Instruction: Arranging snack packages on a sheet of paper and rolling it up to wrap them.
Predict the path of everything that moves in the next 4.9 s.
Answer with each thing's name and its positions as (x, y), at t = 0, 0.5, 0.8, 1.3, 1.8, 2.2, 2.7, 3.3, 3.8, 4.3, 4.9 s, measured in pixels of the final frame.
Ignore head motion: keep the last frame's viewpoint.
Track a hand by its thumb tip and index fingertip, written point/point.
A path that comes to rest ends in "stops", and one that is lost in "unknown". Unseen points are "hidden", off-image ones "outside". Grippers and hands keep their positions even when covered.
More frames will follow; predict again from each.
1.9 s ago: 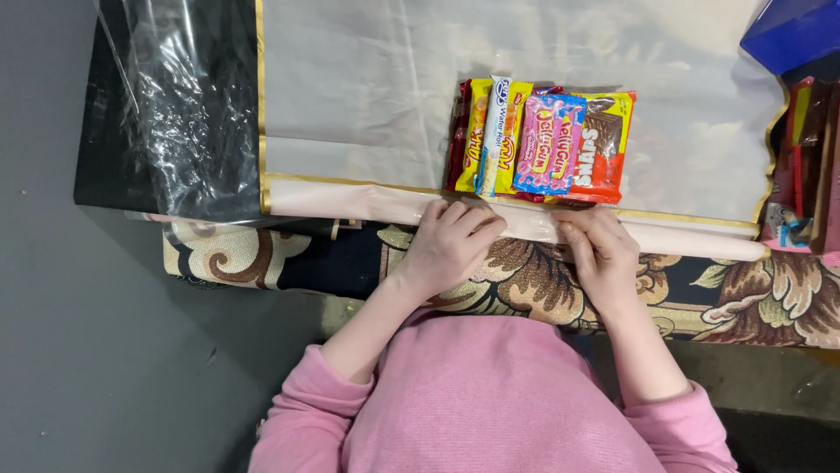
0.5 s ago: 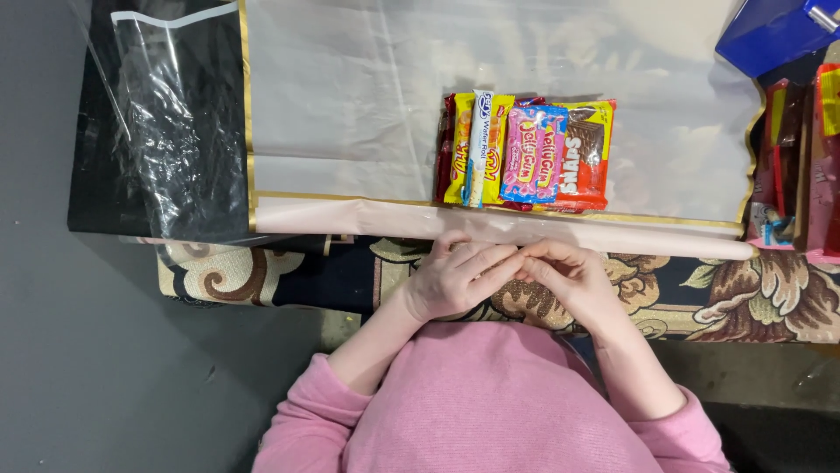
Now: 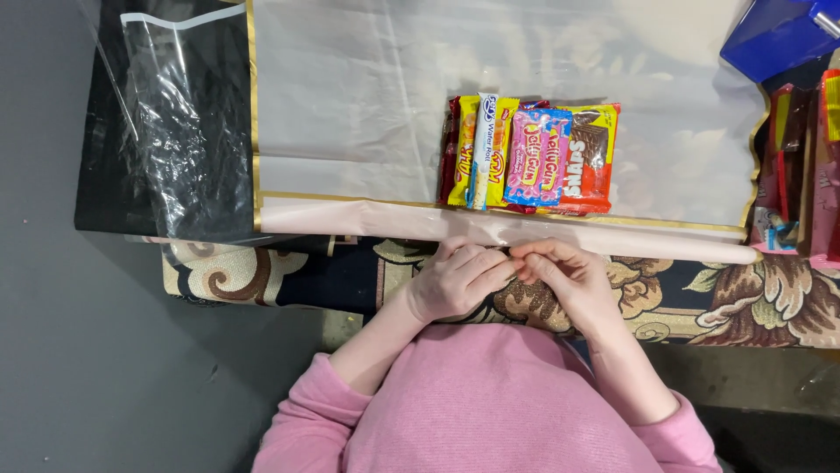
left hand: (510, 271)/(516, 268) (510, 266)/(514, 267) (506, 248)/(511, 246) (507, 241)/(510, 230) (512, 254)/(507, 230) (514, 252)/(507, 235) (507, 247)/(497, 242) (493, 240)/(498, 236) (472, 219)/(471, 222) (472, 222)/(472, 218) (472, 214)/(460, 209)
right hand: (531, 258)/(515, 252) (520, 268)/(512, 261) (513, 278)/(511, 273) (518, 267)/(518, 265) (513, 276)/(514, 274) (538, 257)/(542, 239) (525, 256)/(529, 245) (527, 253)/(528, 243) (550, 231)/(551, 224) (554, 220)/(558, 215) (559, 211)/(560, 204)

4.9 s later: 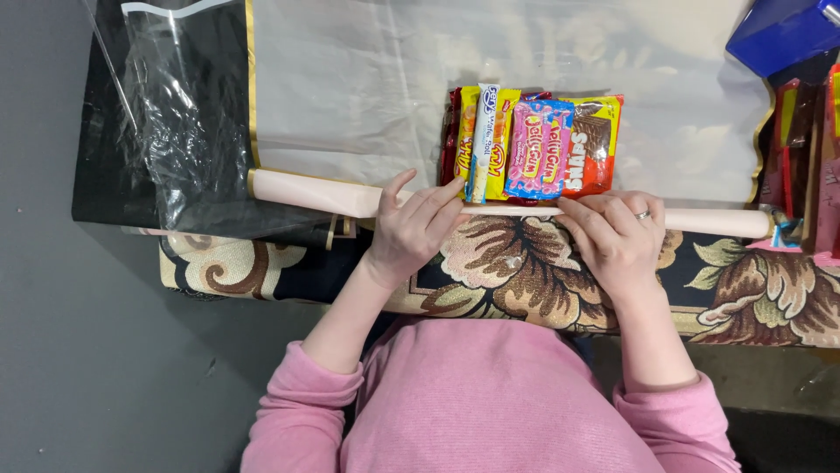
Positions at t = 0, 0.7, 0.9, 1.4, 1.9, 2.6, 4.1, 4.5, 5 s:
left hand: (472, 210)/(460, 204) (471, 202)/(472, 189) (473, 206)/(488, 185) (504, 202)/(507, 189) (510, 201)/(507, 188) (507, 197)/(507, 186) (471, 198)/(477, 197) (470, 191)/(488, 183) (512, 197)/(517, 178)
right hand: (560, 208)/(561, 201) (541, 204)/(534, 197) (542, 203)/(535, 197) (540, 203)/(539, 196) (598, 204)/(602, 193) (525, 202)/(525, 190) (525, 200)/(525, 196) (528, 197)/(525, 186) (552, 205)/(560, 180)

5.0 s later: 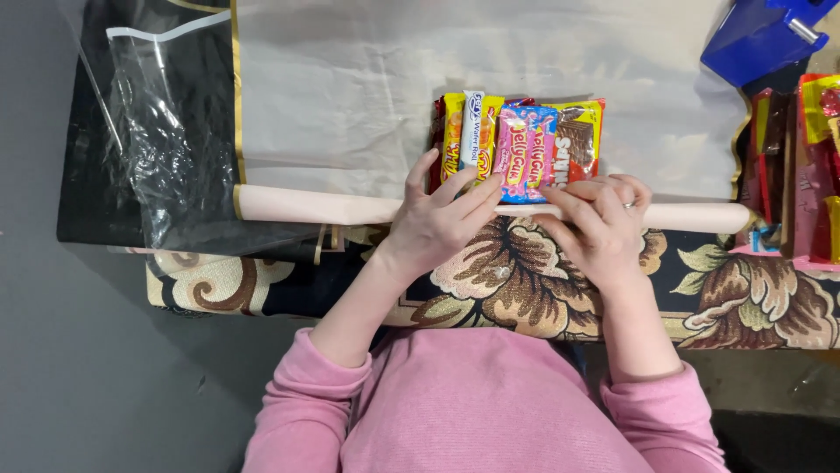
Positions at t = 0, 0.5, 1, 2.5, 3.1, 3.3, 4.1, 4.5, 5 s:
left hand: (496, 207)/(500, 189) (501, 205)/(499, 188) (511, 210)/(531, 192) (481, 164)/(505, 152) (471, 188)/(481, 135) (470, 196)/(479, 134) (439, 224)/(427, 221) (428, 208)/(430, 206) (426, 200)/(431, 200)
right hand: (535, 214)/(543, 190) (584, 205)/(589, 196) (584, 204)/(586, 194) (586, 212)/(597, 192) (486, 225)/(491, 212) (488, 220)/(488, 216) (473, 224)/(476, 222) (484, 216)/(482, 216) (466, 223)/(463, 202)

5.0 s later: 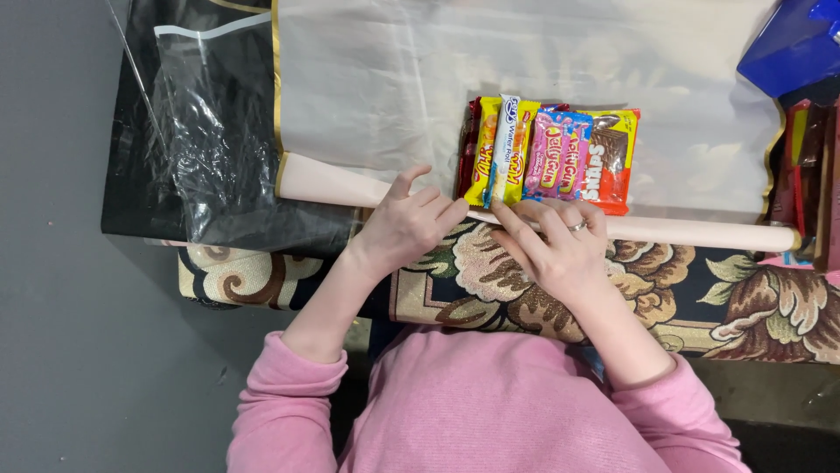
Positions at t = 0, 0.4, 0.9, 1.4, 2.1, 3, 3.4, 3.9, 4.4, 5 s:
left hand: (457, 202)/(462, 202) (474, 208)/(496, 199) (484, 203)/(492, 203) (492, 202)/(492, 200) (493, 198)/(489, 201) (494, 194)/(481, 201) (495, 193)/(487, 196) (494, 192)/(486, 199) (497, 197)/(486, 204) (499, 201)/(490, 202)
right hand: (498, 226)/(498, 205) (498, 213)/(498, 205) (522, 215)/(526, 198) (518, 210)/(529, 207) (509, 126)/(480, 115) (492, 129)/(473, 148) (494, 126)/(448, 122) (614, 125)/(572, 100) outside outside

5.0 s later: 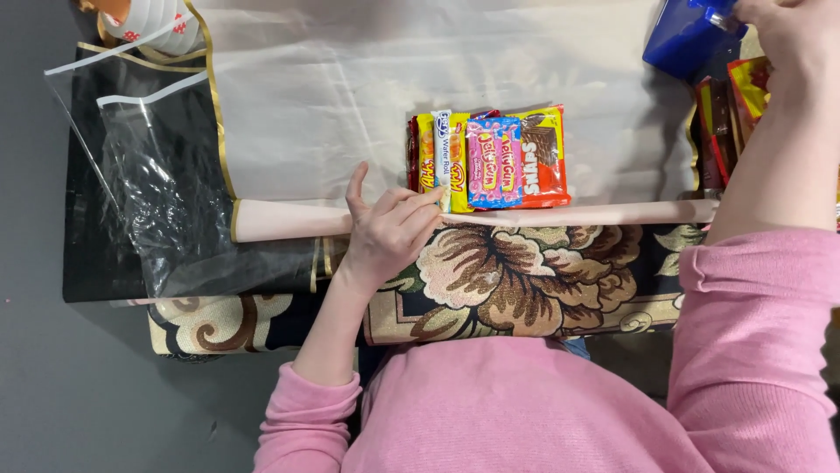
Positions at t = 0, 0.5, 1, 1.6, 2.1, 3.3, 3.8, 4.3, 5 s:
piece of clear tape: hidden hidden hidden hidden hidden hidden hidden (699, 65) (457, 205)
left hand: (443, 208)/(436, 211) (442, 208)/(436, 212) (443, 207)/(436, 210) (442, 206)/(437, 211) (444, 206)/(436, 211) (439, 206)/(436, 208) (441, 206)/(439, 206) (438, 204)/(434, 203) (437, 209)/(438, 190)
right hand: (738, 1)/(759, 8) outside/(791, 13) (777, 8)/(763, 21) (724, 52)/(721, 65) (698, 71)/(688, 80) (700, 72)/(695, 71) (704, 67)/(695, 72) (680, 70)/(681, 69) (450, 223)/(463, 191)

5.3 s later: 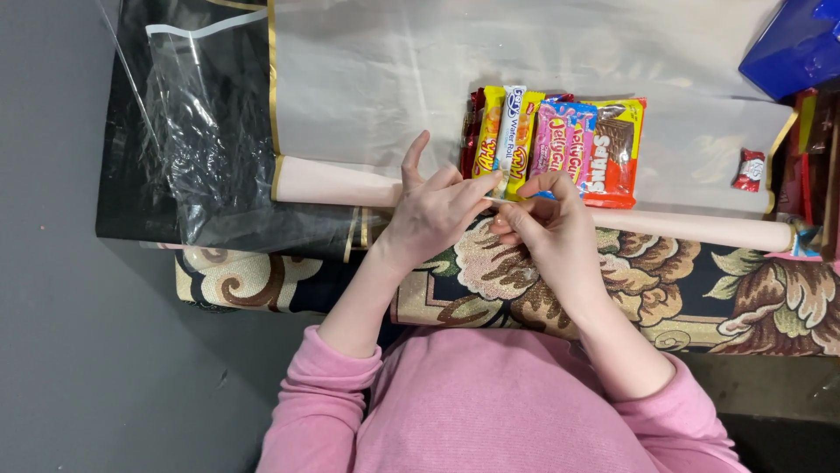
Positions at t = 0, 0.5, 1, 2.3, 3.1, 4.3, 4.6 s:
small red and white candy: (749, 171) (749, 171) (749, 171) (749, 171) outside hidden hidden
left hand: (491, 196)/(504, 172) (493, 191)/(512, 181) (491, 193)/(506, 185) (493, 198)/(501, 183) (498, 195)/(502, 188) (475, 101)/(473, 53) (452, 114)/(444, 64)
right hand: (500, 209)/(516, 193) (503, 203)/(513, 199) (504, 204)/(514, 201) (522, 210)/(524, 203) outside (663, 134)/(677, 85) (673, 130)/(704, 78)

